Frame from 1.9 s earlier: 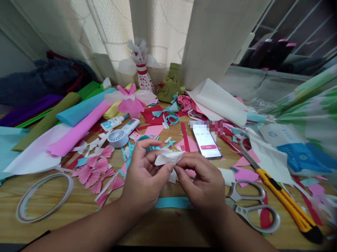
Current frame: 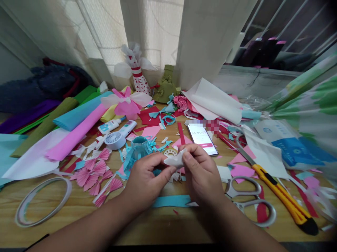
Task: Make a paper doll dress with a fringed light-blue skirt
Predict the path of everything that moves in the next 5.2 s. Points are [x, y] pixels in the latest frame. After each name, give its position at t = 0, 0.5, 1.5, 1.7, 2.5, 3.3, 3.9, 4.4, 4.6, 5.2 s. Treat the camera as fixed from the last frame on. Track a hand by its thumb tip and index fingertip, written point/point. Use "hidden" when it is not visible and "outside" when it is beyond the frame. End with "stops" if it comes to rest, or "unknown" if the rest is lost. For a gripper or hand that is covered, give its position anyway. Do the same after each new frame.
white paper bodice: [175, 160] [171, 162] [168, 180] [168, 193] [166, 240] [166, 231] [162, 227] [161, 213] [159, 210] [158, 207]
left hand: [175, 168]/[173, 173] [170, 166]/[173, 169] [155, 180]/[165, 187] [157, 192]/[167, 200] outside/[166, 238] outside/[166, 227] [170, 230]/[158, 229] [165, 214]/[156, 194] [164, 212]/[155, 190] [165, 210]/[159, 186]
right hand: [185, 153]/[183, 155] [174, 169]/[175, 162] [180, 182]/[181, 188] [183, 200]/[181, 205] [196, 248]/outside [188, 243]/[183, 246] [177, 242]/[178, 245] [176, 229]/[174, 238] [182, 228]/[181, 226] [175, 214]/[177, 207]

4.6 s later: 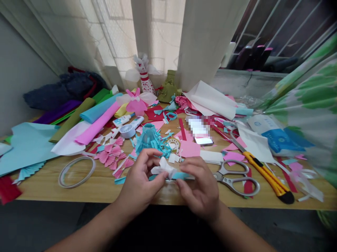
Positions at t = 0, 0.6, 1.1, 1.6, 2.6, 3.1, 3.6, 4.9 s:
white paper bodice: [164, 169] [163, 166] [167, 170] [168, 169] [165, 172] [164, 174] [162, 175] [159, 176]
left hand: [167, 170]/[161, 156] [168, 168]/[164, 154] [172, 173]/[168, 158] [171, 171]/[168, 162] [168, 173]/[174, 170] [165, 176]/[166, 167] [164, 176]/[164, 169] [163, 176]/[161, 168]
right hand: [180, 178]/[178, 172] [175, 171]/[176, 166] [176, 171]/[177, 165] [182, 170]/[184, 169] [177, 169]/[172, 172] [177, 170]/[172, 173] [175, 172]/[171, 173] [175, 171]/[169, 173]

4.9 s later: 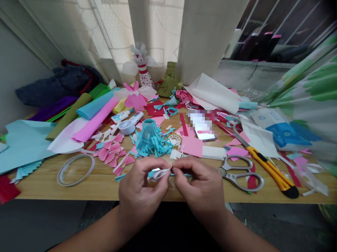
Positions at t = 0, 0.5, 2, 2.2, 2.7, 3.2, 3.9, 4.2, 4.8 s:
white paper bodice: [162, 174] [165, 178] [170, 177] [169, 176] [170, 176] [169, 175] [168, 174] [169, 172] [168, 164]
left hand: [165, 174]/[163, 166] [166, 178]/[169, 170] [179, 186]/[171, 166] [179, 183]/[171, 166] [176, 181]/[171, 165] [175, 179]/[167, 165] [176, 178]/[170, 167] [177, 176]/[173, 165] [172, 165]/[168, 157]
right hand: [178, 168]/[172, 171] [178, 169]/[171, 172] [182, 182]/[178, 182] [182, 182]/[179, 182] [184, 183]/[183, 189] [182, 182]/[183, 192] [182, 179]/[181, 179] [183, 174]/[182, 172] [181, 166]/[179, 168]

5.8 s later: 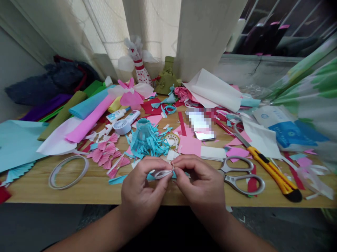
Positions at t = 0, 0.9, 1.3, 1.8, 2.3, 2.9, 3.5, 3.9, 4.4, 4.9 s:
white paper bodice: [163, 174] [162, 181] [162, 180] [165, 186] [161, 167] [159, 170] [155, 172] [149, 165] [138, 159] [143, 146]
left hand: [166, 175]/[166, 168] [164, 181]/[165, 175] [162, 180]/[166, 176] [164, 182]/[174, 182] [164, 168]/[155, 161] [162, 170]/[151, 161] [161, 172]/[153, 159] [154, 168]/[153, 151] [148, 165]/[157, 129] [148, 149]/[141, 128]
right hand: [178, 169]/[174, 173] [178, 171]/[176, 177] [176, 175]/[172, 177] [178, 175]/[175, 181] [178, 179]/[177, 186] [174, 179]/[173, 189] [183, 163]/[181, 169] [184, 161]/[177, 159] [148, 161]/[140, 146] [150, 149]/[149, 131]

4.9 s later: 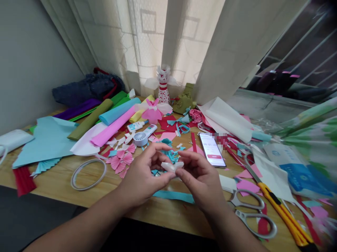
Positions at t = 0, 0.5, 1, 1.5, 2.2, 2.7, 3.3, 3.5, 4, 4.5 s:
left hand: [176, 171]/[171, 151] [173, 170]/[169, 156] [168, 166]/[167, 161] [165, 168]/[170, 159] [161, 162]/[171, 157] [160, 162]/[166, 159] [162, 159]/[162, 161] [163, 162]/[164, 163] [160, 166]/[163, 166] [160, 166]/[163, 167]
right hand: [177, 171]/[179, 155] [177, 170]/[176, 153] [177, 169]/[179, 152] [174, 170]/[177, 152] [173, 167]/[175, 151] [170, 171]/[173, 154] [175, 167]/[174, 157] [175, 168]/[175, 160] [181, 170]/[176, 167] [170, 179]/[169, 153]

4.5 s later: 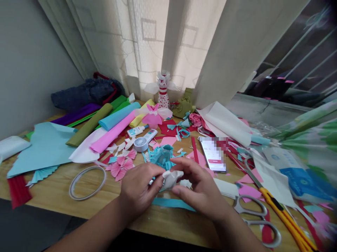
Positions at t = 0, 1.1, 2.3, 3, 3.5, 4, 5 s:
white paper bodice: [171, 180] [173, 142] [166, 147] [163, 147] [164, 147] [165, 146] [165, 143]
fringed light-blue paper skirt: [164, 157] [165, 169] [165, 172] [161, 170] [162, 170] [163, 169] [161, 166]
left hand: [163, 174]/[166, 175] [174, 159]/[175, 151] [174, 162]/[175, 154] [171, 154]/[169, 158] [173, 158]/[173, 156] [171, 156]/[163, 158] [160, 153]/[160, 145]
right hand: [174, 188]/[172, 161] [173, 145]/[176, 140] [168, 151]/[167, 150] [166, 150]/[164, 149] [167, 148]/[165, 146] [168, 145]/[167, 145] [169, 154]/[169, 151]

